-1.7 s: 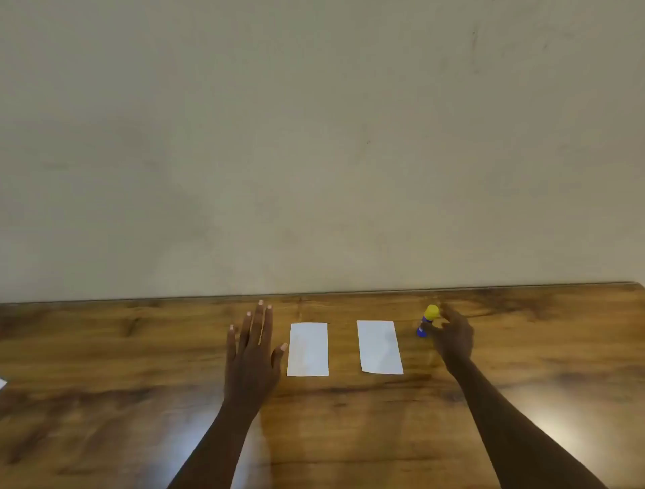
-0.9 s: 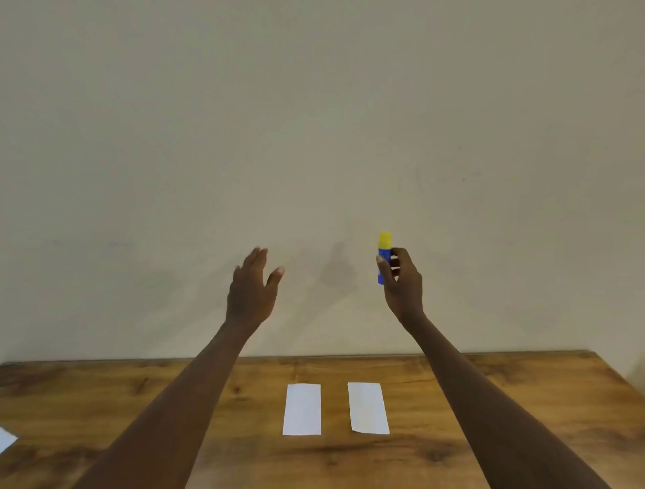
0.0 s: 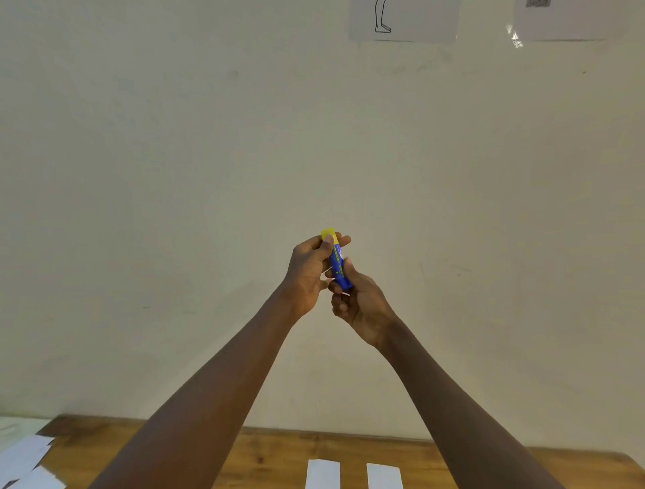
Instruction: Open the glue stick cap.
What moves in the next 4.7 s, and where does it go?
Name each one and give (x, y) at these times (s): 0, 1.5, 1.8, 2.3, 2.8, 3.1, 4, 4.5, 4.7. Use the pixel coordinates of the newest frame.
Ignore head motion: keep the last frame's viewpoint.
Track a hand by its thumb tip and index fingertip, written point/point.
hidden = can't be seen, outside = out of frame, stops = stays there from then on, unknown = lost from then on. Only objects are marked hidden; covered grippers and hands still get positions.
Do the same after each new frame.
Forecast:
blue glue stick: (339, 266) (341, 264) (343, 263) (346, 255) stops
yellow glue stick cap: (329, 237) (301, 240) (305, 237) (304, 230) (305, 229) (306, 230) (304, 231) (308, 229) (310, 227)
left hand: (331, 235)/(345, 238) (343, 242)/(315, 236) (348, 246)/(323, 233) (345, 235)/(321, 226) (343, 233)/(321, 222) (343, 234)/(321, 224) (340, 234)/(318, 228) (345, 233)/(323, 225) (346, 230)/(325, 224)
right hand: (346, 256)/(326, 276) (331, 279)/(346, 271) (354, 274)/(339, 275) (360, 271)/(342, 283) (356, 263)/(340, 276) (357, 266)/(336, 286) (348, 268)/(338, 277) (339, 270)/(347, 274) (350, 267)/(335, 278)

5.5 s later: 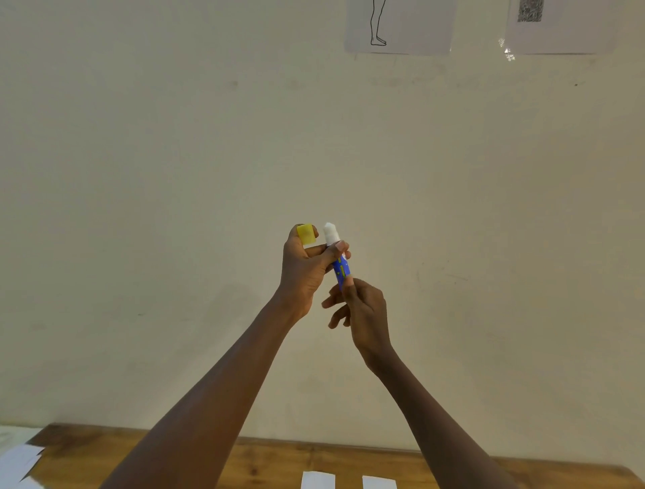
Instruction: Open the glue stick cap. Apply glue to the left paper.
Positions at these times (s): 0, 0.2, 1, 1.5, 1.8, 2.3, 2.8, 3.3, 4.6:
blue glue stick: (340, 261) (340, 264) (345, 263) (344, 260) (348, 270) (372, 286) (352, 394) (328, 480) outside
yellow glue stick cap: (306, 234) (306, 236) (313, 234) (306, 233) (315, 239) (313, 279) (300, 391) outside outside
small white paper: (319, 482) (319, 482) (319, 482) (319, 482) (319, 482) (319, 482) (319, 482) (319, 482) outside
left hand: (342, 240)/(321, 232) (342, 243)/(320, 234) (351, 247)/(325, 236) (351, 244)/(318, 233) (358, 252)/(326, 240) (335, 278)/(328, 283) (322, 404)/(308, 389) outside/(276, 488) outside
right hand: (345, 277)/(331, 285) (332, 280)/(345, 280) (348, 278)/(355, 258) (348, 273)/(348, 257) (334, 276)/(356, 259) (356, 292)/(360, 282) (334, 402)/(342, 385) outside/(318, 470) outside/(308, 483)

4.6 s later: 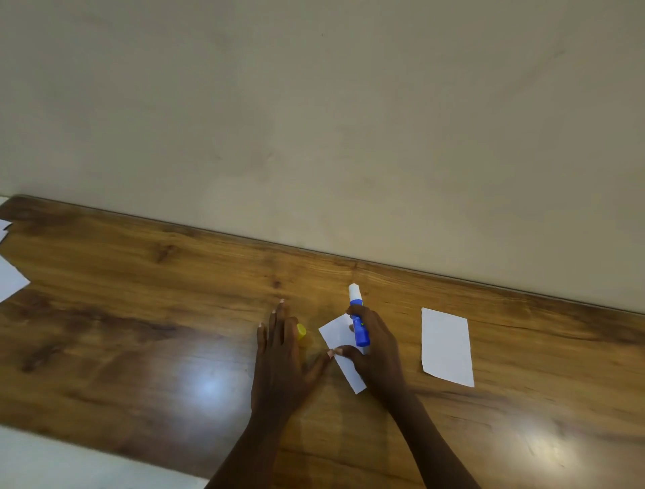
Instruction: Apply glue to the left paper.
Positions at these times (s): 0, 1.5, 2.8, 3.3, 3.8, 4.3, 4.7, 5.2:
blue glue stick: (359, 320) (375, 332) (366, 327) (377, 325) (390, 329) (365, 357) (361, 354) (363, 346)
left hand: (333, 346)/(295, 311) (334, 352)/(295, 325) (334, 344)/(294, 324) (333, 343)/(295, 323) (334, 344)/(298, 324) (332, 337)/(304, 321) stops
right hand: (333, 344)/(348, 309) (356, 327)/(359, 323) (347, 326)/(355, 324) (359, 319)/(371, 311) (367, 321)/(377, 309) (348, 361)/(352, 323) (355, 363)/(343, 326) (342, 355)/(350, 318)

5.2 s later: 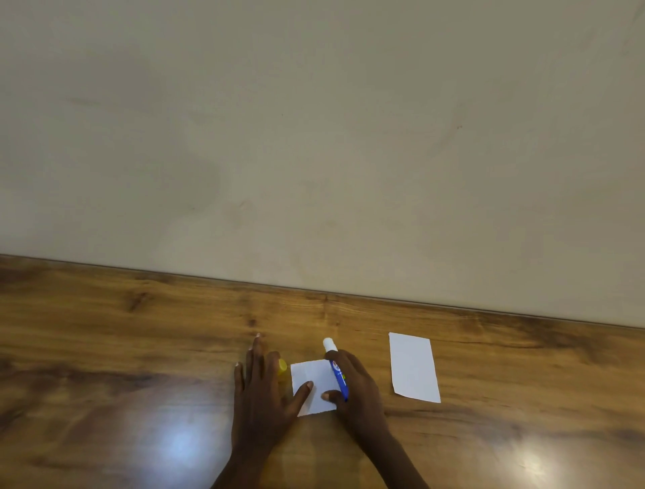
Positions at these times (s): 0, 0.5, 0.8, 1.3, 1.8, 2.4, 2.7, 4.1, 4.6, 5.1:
blue glue stick: (339, 374) (333, 365) (342, 352) (325, 368) (343, 357) (370, 346) (356, 380) (343, 361) (331, 363) (349, 355)
left hand: (310, 372)/(280, 357) (310, 386)/(279, 359) (310, 385)/(279, 357) (310, 393)/(280, 357) (311, 387)/(279, 357) (310, 387)/(279, 357) (310, 386)/(281, 358) (314, 390)/(282, 357) stops
right hand: (319, 385)/(325, 348) (307, 386)/(321, 345) (317, 373)/(328, 340) (301, 373)/(307, 367) (325, 360)/(332, 350) (349, 344)/(360, 331) (329, 373)/(353, 355) (322, 360)/(324, 351) (314, 361)/(315, 363) (334, 351)/(339, 349)

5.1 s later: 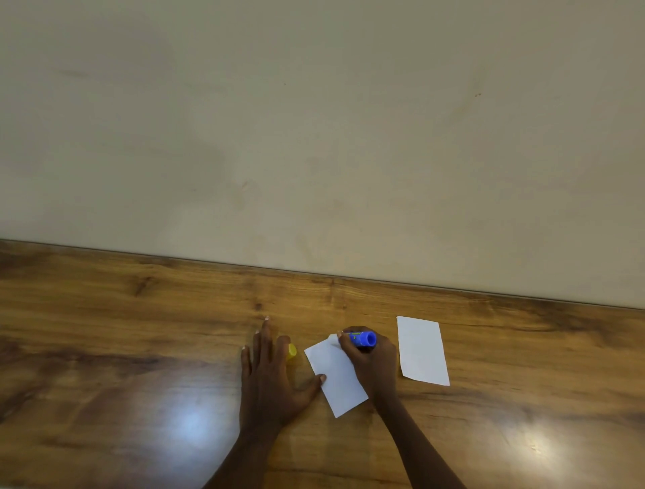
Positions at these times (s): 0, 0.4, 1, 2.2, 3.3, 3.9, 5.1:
blue glue stick: (357, 339) (367, 334) (366, 380) (351, 332) (354, 346) (389, 354) (391, 346)
right hand: (341, 335)/(346, 333) (351, 327)/(361, 318) (332, 387)/(359, 362) (350, 359)/(336, 324) (341, 345)/(342, 338) (368, 351)/(383, 332) (374, 359)/(385, 330)

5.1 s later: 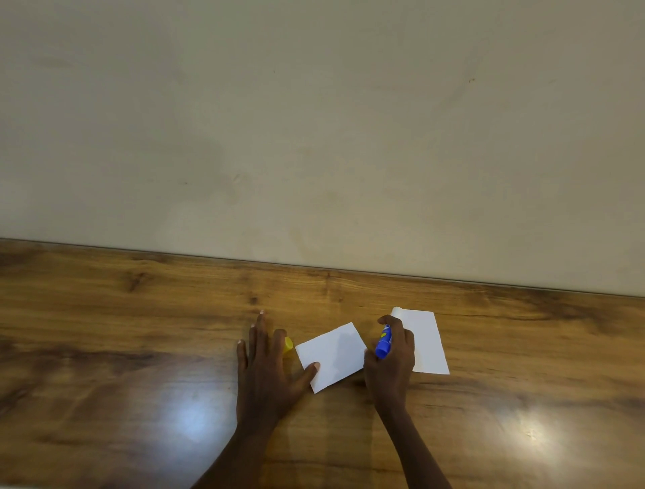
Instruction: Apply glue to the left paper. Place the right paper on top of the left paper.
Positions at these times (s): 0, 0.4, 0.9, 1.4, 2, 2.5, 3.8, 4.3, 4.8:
blue glue stick: (387, 338) (385, 322) (344, 312) (331, 347) (361, 349) (375, 353) hidden (541, 301) hidden
yellow glue stick cap: (288, 344) (289, 344) (288, 345) (289, 344) (289, 344) (289, 344) hidden (325, 279) hidden
small white paper: (333, 357) (339, 356) (333, 372) (327, 379) (333, 372) (333, 372) (332, 346) stops
left hand: (317, 363)/(286, 336) (312, 349)/(287, 334) (319, 365)/(287, 333) stops
right hand: (370, 350)/(381, 321) (366, 340)/(372, 311) (336, 324)/(332, 301) (314, 341)/(322, 342) (347, 345)/(355, 340) (352, 354)/(363, 333) unknown

